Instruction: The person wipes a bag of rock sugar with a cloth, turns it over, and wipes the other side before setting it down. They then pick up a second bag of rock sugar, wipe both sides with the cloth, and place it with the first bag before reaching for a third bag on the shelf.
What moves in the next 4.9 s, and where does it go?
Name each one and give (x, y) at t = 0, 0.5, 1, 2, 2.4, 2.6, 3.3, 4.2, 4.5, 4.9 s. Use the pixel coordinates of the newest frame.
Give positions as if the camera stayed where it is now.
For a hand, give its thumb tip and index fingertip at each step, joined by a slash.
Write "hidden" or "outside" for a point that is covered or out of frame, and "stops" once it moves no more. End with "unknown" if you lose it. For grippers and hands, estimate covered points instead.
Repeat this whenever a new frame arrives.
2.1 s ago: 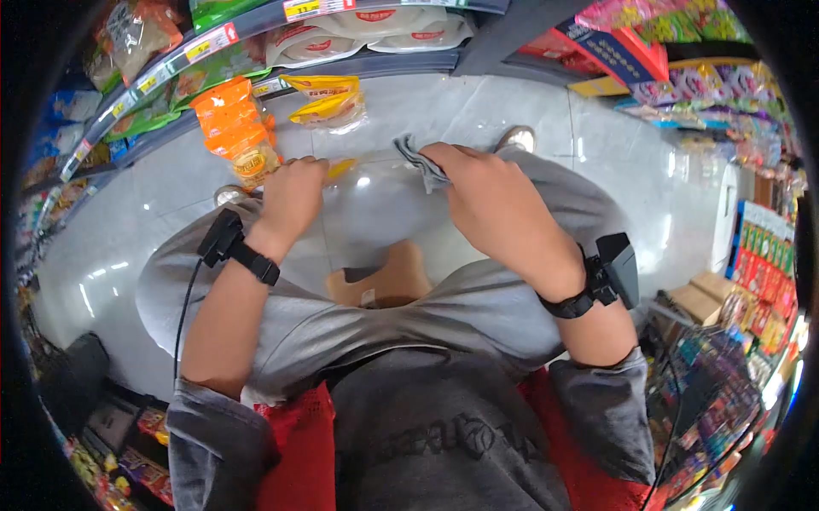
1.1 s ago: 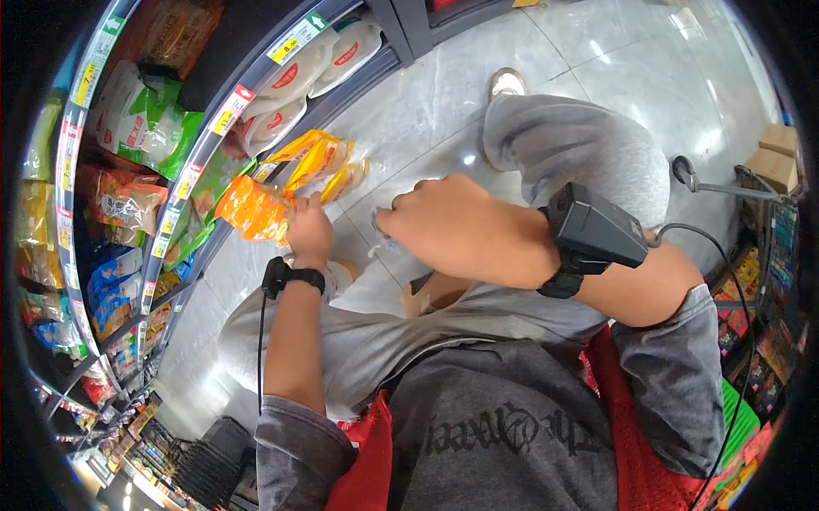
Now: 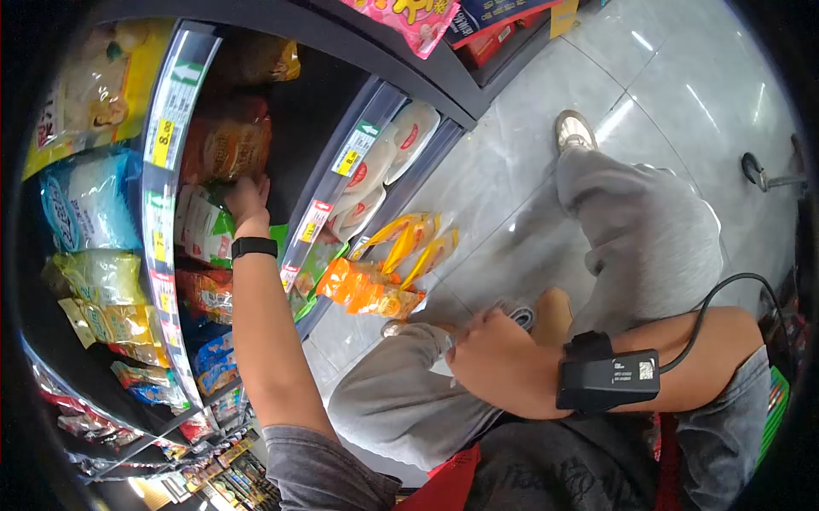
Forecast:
gray striped cloth: (518, 317) (517, 302) (402, 277) (426, 366) (425, 366) (427, 365) (412, 418) (332, 314) (366, 353) (372, 368)
orange bag of rock sugar: (230, 143) (241, 141) (281, 283) (331, 332) (356, 316) (355, 314) (354, 354) (367, 336) (370, 346) (370, 351)
left hand: (246, 168)/(245, 168) (240, 151)/(232, 151) (256, 311)/(268, 281) (294, 343)/(309, 358) (335, 342)/(339, 315) (337, 348)/(339, 313) (316, 357)/(336, 321) (367, 363)/(364, 317) (394, 388)/(378, 327) (393, 384)/(379, 335)
right hand: (482, 364)/(478, 352) (479, 350)/(476, 342) (407, 283)/(394, 266) (395, 329)/(397, 294) (400, 326)/(393, 292) (398, 323)/(392, 287) (379, 367)/(363, 338) (371, 344)/(340, 327) (400, 366)/(352, 353) (410, 380)/(361, 374)

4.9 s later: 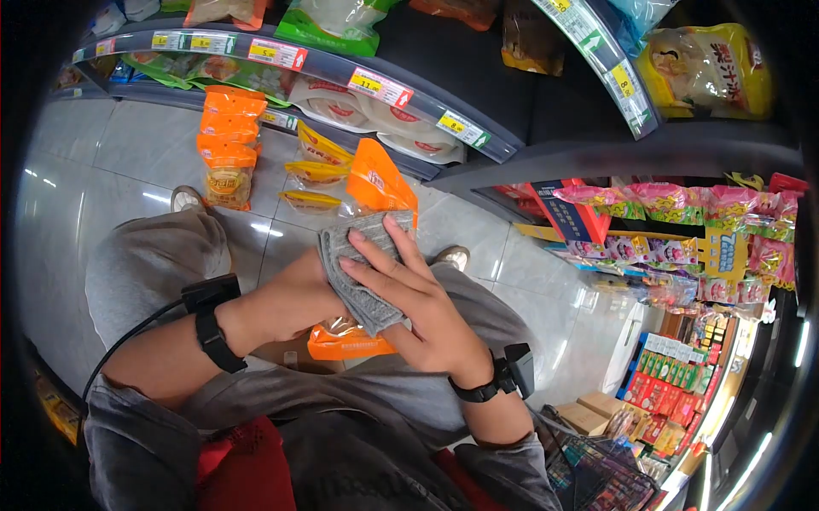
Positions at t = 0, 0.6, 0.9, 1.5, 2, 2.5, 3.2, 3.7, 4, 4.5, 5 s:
gray striped cloth: (361, 271) (404, 223) (435, 203) (378, 260) (404, 288) (480, 224) (343, 315) (486, 241) (376, 266) (394, 305) (478, 273)
orange bag of rock sugar: (367, 252) (368, 287) (367, 258) (313, 176) (313, 174) (366, 231) (319, 184) (358, 220) (363, 240) (337, 199) (396, 259)
left hand: (376, 308)/(391, 251) (373, 335)/(399, 275) (369, 324)/(386, 245) (303, 202)/(340, 169) (302, 187)/(328, 157) (357, 220)/(386, 219) (278, 141)/(340, 144) (337, 202)/(381, 217) (342, 222)/(373, 232) (313, 173)/(360, 185) (388, 265)/(402, 264)
right hand: (392, 318)/(350, 264) (412, 270)/(412, 202) (429, 248)/(444, 191) (406, 316)/(381, 250) (430, 309)/(424, 281) (470, 276)/(481, 234) (376, 356)/(353, 310) (489, 283)/(488, 239) (378, 324)/(368, 261) (423, 313)/(426, 291) (495, 258)/(503, 228)

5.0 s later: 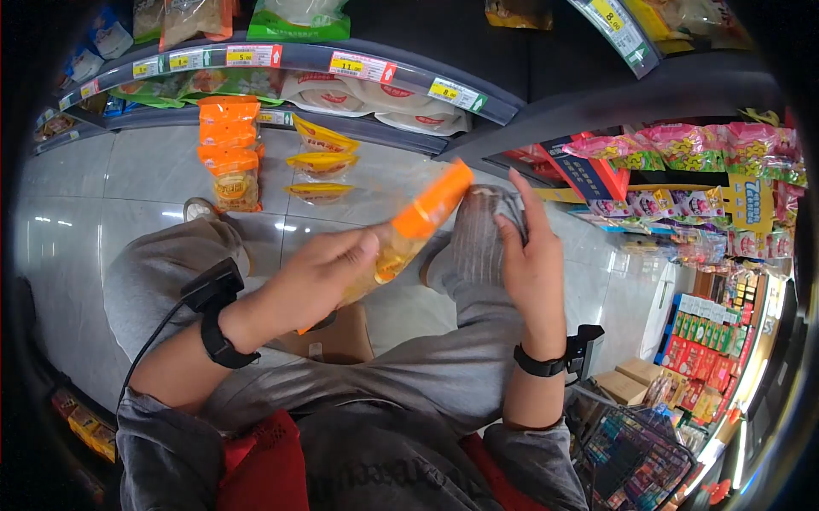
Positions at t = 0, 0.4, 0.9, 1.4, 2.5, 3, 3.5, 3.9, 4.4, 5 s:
gray striped cloth: (484, 240) (448, 284) (410, 293) (372, 301) hidden hidden (359, 244) (358, 221) (322, 270) (348, 249)
orange bag of rock sugar: (403, 236) (406, 253) (372, 309) (316, 277) (234, 207) stops
left hand: (377, 241)/(399, 239) (357, 270)/(365, 245) (349, 307)/(351, 302) (278, 281)/(281, 279) (201, 190)/(196, 185) (271, 187)/(271, 165) (358, 263)/(347, 232) (321, 264)/(326, 238) (304, 296)/(306, 279) (315, 275)/(320, 262)
right hand: (501, 222)/(505, 188) (461, 262)/(448, 245) (397, 315)/(382, 303) (387, 285)/(373, 270) (375, 275)/(368, 266) (367, 280)/(355, 262) (378, 257)/(392, 182) (429, 123)/(429, 85) outside outside

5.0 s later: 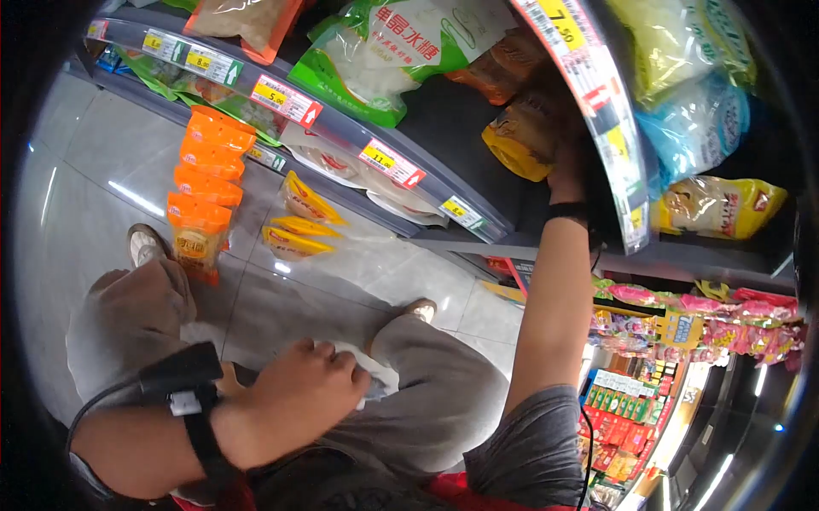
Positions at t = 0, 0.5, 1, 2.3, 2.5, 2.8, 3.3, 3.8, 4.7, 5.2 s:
gray striped cloth: (371, 374) (389, 338) (376, 282) (413, 318) (421, 346) (422, 377) (375, 327) (426, 369) (376, 253) (349, 349)
yellow bag of rock sugar: (525, 135) (520, 237) (405, 326) (399, 360) (409, 343) (475, 313) (381, 343) (452, 308) (385, 328) (398, 320)
left hand: (338, 394)/(342, 381) (357, 374)/(356, 356) (364, 326)/(367, 295) (380, 359)/(423, 316) (386, 379)/(434, 344) (385, 409)/(432, 380) (367, 348)/(380, 297) (382, 404)/(431, 387) (326, 273)/(376, 259) (357, 307)/(396, 291)
right hand: (563, 127)/(578, 119) (550, 270)/(547, 268) (440, 364)/(437, 362) (446, 395)/(427, 367) (463, 374)/(447, 349) (516, 354)/(513, 330) (415, 371)/(400, 361) (476, 354)/(473, 338) (466, 357)/(460, 367) (480, 348)/(474, 355)

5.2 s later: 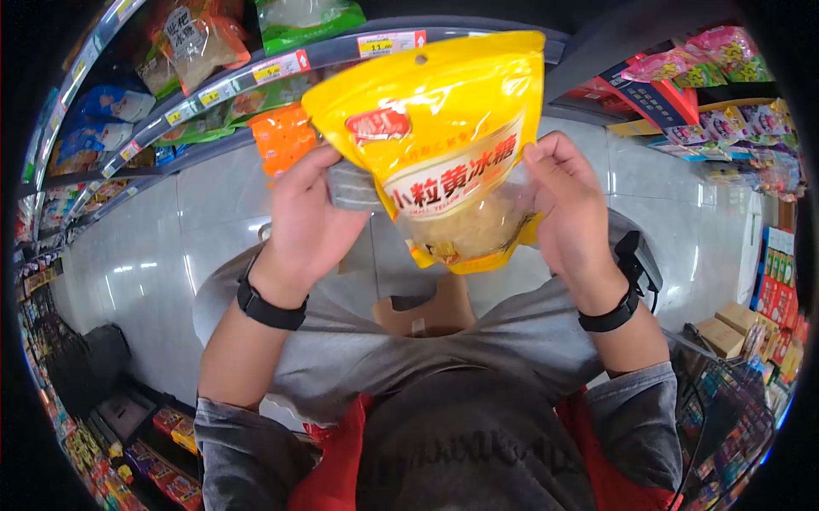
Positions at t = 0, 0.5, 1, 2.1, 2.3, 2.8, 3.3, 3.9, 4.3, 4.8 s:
gray striped cloth: (352, 188) (427, 267) (400, 123) (448, 296) (453, 316) (392, 276) (313, 194) (293, 160) (329, 194) (374, 227)
yellow bag of rock sugar: (448, 160) (491, 141) (418, 215) (452, 274) (464, 228) (474, 146) (460, 151) (446, 189) (432, 292) (452, 258)
left hand: (333, 144)/(372, 116) (437, 206)/(455, 203) (340, 177)/(376, 151) (463, 258)/(494, 259) (452, 216)/(492, 231) (378, 144)/(409, 141) (346, 139)/(359, 123) (263, 177)/(247, 142) (304, 220)/(286, 171) (352, 214)/(354, 200)
right hand: (533, 145)/(530, 157) (569, 139)/(565, 146) (490, 200)/(495, 204) (490, 263)/(490, 233) (537, 204)/(529, 171) (548, 146)/(472, 124) (500, 158)/(496, 139) (477, 215)/(464, 202) (474, 301)/(446, 286) (477, 279)/(453, 265)

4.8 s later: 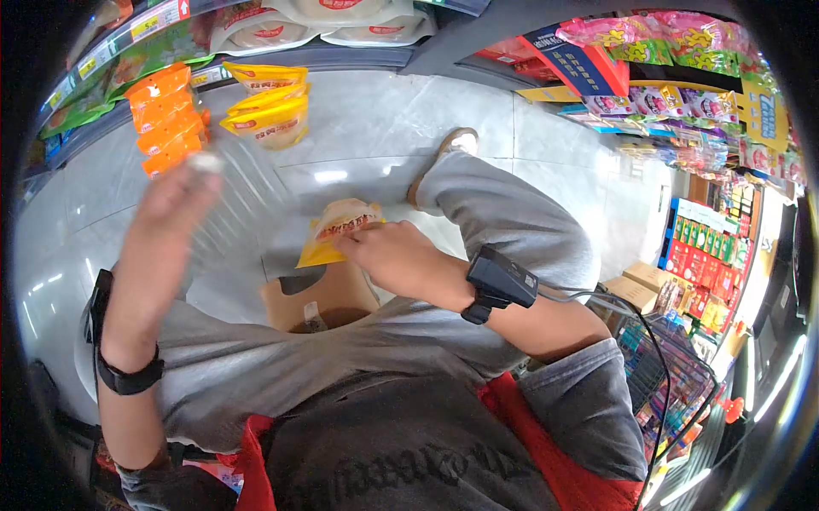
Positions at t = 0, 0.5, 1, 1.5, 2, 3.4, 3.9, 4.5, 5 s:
gray striped cloth: (237, 204) (190, 282) (228, 285) (266, 288) (303, 290) hidden hidden hidden hidden
yellow bag of rock sugar: (340, 233) (333, 237) (271, 175) (277, 167) stops
left hand: (207, 190)/(214, 170) (257, 309)/(262, 296) (275, 307)/(276, 304) (287, 306)/(286, 306) (279, 303)/(284, 287) (293, 280)/(289, 278) (292, 312)/(281, 304) (301, 303)/(289, 290) (292, 309)/(284, 298)
right hand: (371, 256)/(342, 241) (372, 245)/(342, 231) (300, 189)/(269, 175) (386, 145)/(379, 139) (516, 206)/(510, 205) (467, 145)/(464, 152) (448, 145)/(450, 148) (466, 143)/(467, 146) (491, 113)/(493, 115)

